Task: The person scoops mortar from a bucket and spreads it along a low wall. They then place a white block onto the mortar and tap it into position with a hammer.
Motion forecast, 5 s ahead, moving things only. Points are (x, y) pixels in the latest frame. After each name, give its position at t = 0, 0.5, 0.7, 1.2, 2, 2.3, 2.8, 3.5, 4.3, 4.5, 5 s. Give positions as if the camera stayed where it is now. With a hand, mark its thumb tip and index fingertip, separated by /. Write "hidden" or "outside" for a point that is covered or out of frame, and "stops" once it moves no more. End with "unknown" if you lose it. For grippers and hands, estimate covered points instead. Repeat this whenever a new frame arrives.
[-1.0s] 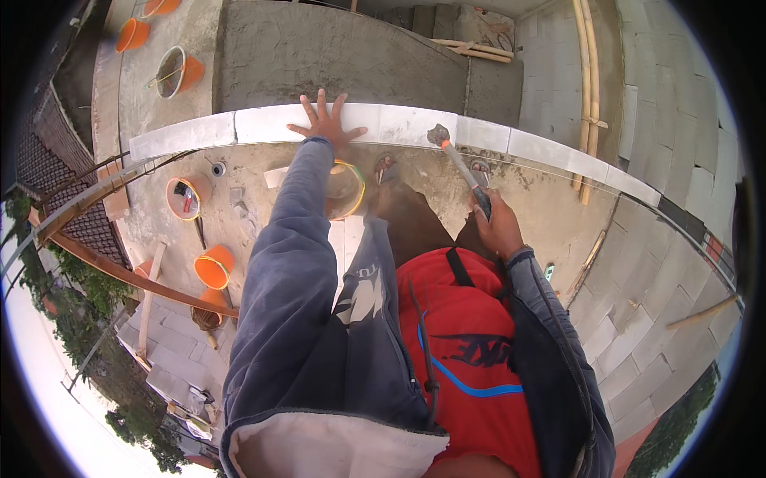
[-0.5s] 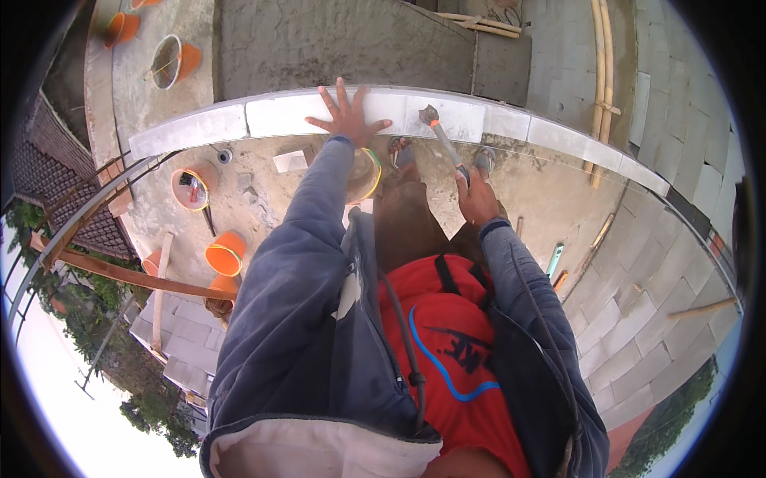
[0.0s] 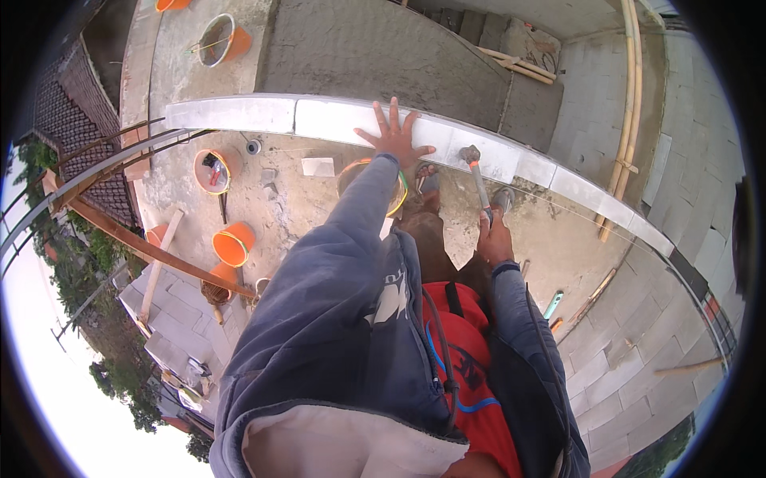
hammer with orange and grey handle: (480, 185) (403, 128) (345, 120) (337, 121) hidden hidden hidden (583, 288) (582, 262) (575, 259) (538, 251)
left hand: (435, 153)/(413, 115) (412, 139)/(395, 115) (406, 130)/(398, 111) (406, 129)/(405, 110) (403, 207)/(378, 190) (388, 264)/(378, 266) (450, 295)/(435, 287) (455, 319)/(440, 311) (458, 311)/(442, 303) (458, 286)/(443, 277) (448, 142)/(434, 130)
right hand: (484, 214)/(489, 213) (427, 155)/(437, 154) (374, 135)/(386, 127) (358, 136)/(375, 129) (543, 254)/(552, 254) (561, 275)/(568, 275) (583, 290)/(587, 288) (579, 301)/(582, 299) (582, 295)/(584, 293) (582, 292)/(586, 289) (555, 274)/(559, 269)

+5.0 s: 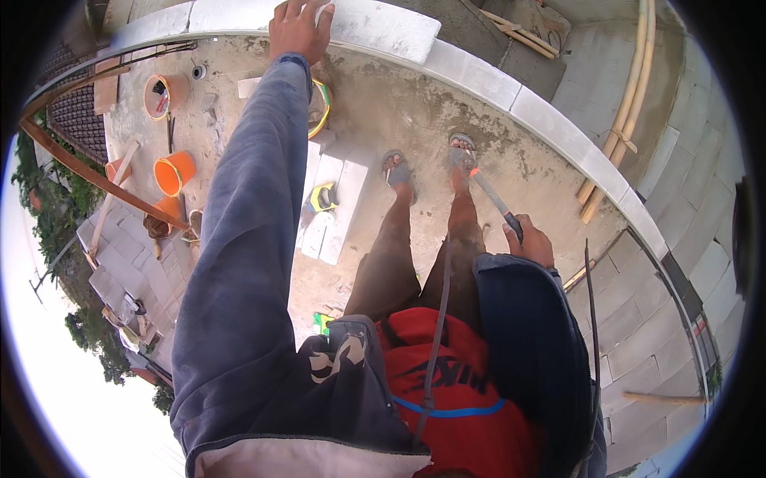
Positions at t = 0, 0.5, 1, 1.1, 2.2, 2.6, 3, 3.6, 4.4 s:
hammer with orange and grey handle: (490, 191) (472, 129) (494, 1) outside outside outside (428, 64) (468, 115) (334, 172)
left hand: (343, 8)/outside outside outside outside/(353, 2) (359, 2)/(353, 6) (362, 2)/(355, 5) outside outside (349, 266)/(350, 278)
right hand: (511, 231)/(520, 227) (480, 171)/(486, 165) (514, 27)/(514, 15) (507, 21)/(506, 11) (456, 11)/(449, 4) (467, 26)/(460, 0) (465, 113)/(449, 76) (460, 148)/(475, 136) (341, 183)/(352, 178)

